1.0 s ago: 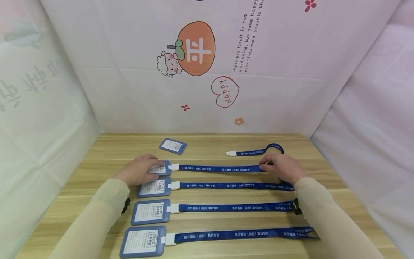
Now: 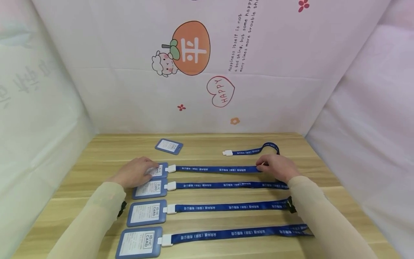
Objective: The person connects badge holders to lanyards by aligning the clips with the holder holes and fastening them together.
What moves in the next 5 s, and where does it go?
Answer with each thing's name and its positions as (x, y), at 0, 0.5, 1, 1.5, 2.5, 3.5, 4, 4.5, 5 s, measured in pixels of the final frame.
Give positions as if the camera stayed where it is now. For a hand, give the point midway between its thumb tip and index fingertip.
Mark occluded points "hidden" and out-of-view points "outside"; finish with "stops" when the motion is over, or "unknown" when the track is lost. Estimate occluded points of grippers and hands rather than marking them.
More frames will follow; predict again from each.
right hand: (261, 167) (264, 172) (269, 171) (275, 168) (281, 167) (269, 157) (253, 154) (240, 152) (234, 148)

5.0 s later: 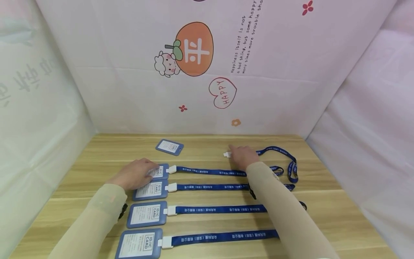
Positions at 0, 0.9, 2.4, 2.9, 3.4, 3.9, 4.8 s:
blue lanyard with white clip: (273, 148) (274, 149) (275, 150) (279, 153) (262, 159) (264, 163) (255, 175)
right hand: (235, 150) (238, 160) (239, 158) (243, 147) (256, 134) (260, 128) (246, 153)

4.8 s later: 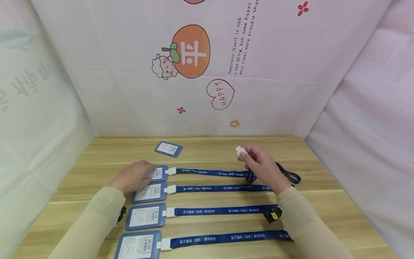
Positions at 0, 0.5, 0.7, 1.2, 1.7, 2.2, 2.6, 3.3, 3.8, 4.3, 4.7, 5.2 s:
blue badge holder: (168, 149) (168, 149) (168, 149) (170, 150) (169, 149) (167, 152) (165, 155) stops
blue lanyard with white clip: (252, 176) (272, 167) stops
left hand: (158, 173) (163, 163) (166, 160) (171, 154) (173, 156) (172, 159) (169, 160) (164, 155) stops
right hand: (244, 154) (240, 160) (239, 162) (237, 164) (236, 164) (236, 165) (235, 165) (235, 166) stops

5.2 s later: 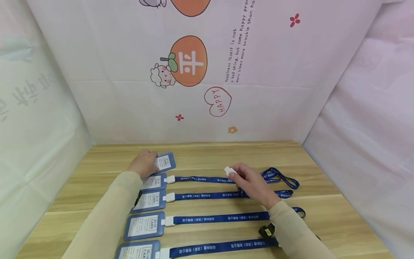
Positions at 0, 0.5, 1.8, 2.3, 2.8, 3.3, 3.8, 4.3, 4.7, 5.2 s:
blue badge holder: (162, 163) (163, 162) (166, 163) (167, 169) (174, 172) (185, 178) (190, 179) (193, 181) stops
left hand: (162, 162) (162, 159) (166, 156) (171, 161) (182, 172) (193, 176) (198, 178) (202, 180) stops
right hand: (233, 174) (232, 174) (233, 175) (231, 175) (230, 174) (228, 173) (225, 173) (222, 177) (220, 180) (219, 183)

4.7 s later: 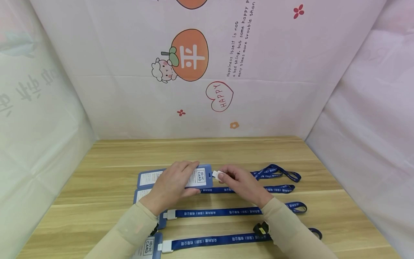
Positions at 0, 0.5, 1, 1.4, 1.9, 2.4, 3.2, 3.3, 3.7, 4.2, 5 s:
right hand: (222, 176) (221, 178) (220, 180) (220, 182) (219, 183) (220, 183) (218, 184) (218, 184) (217, 185) (217, 183) (218, 173)

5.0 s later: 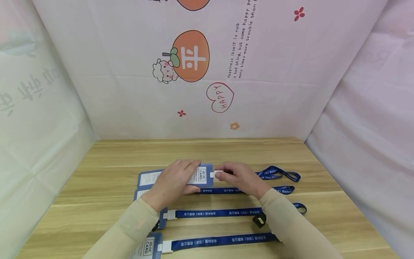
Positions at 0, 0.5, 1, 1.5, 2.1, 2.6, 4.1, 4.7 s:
blue badge holder: (197, 176) (192, 172) (187, 169) (182, 167) (177, 165) (173, 163) (156, 161) (159, 161)
blue lanyard with white clip: (267, 172) (267, 172) (242, 167) (234, 164) (238, 159) (240, 153) (229, 156) (229, 158)
left hand: (206, 175) (201, 171) (196, 169) (190, 167) (185, 165) (180, 162) (163, 160) (166, 163)
right hand: (218, 173) (224, 169) (230, 165) (237, 161) (247, 156) (254, 150) (267, 152) (265, 154)

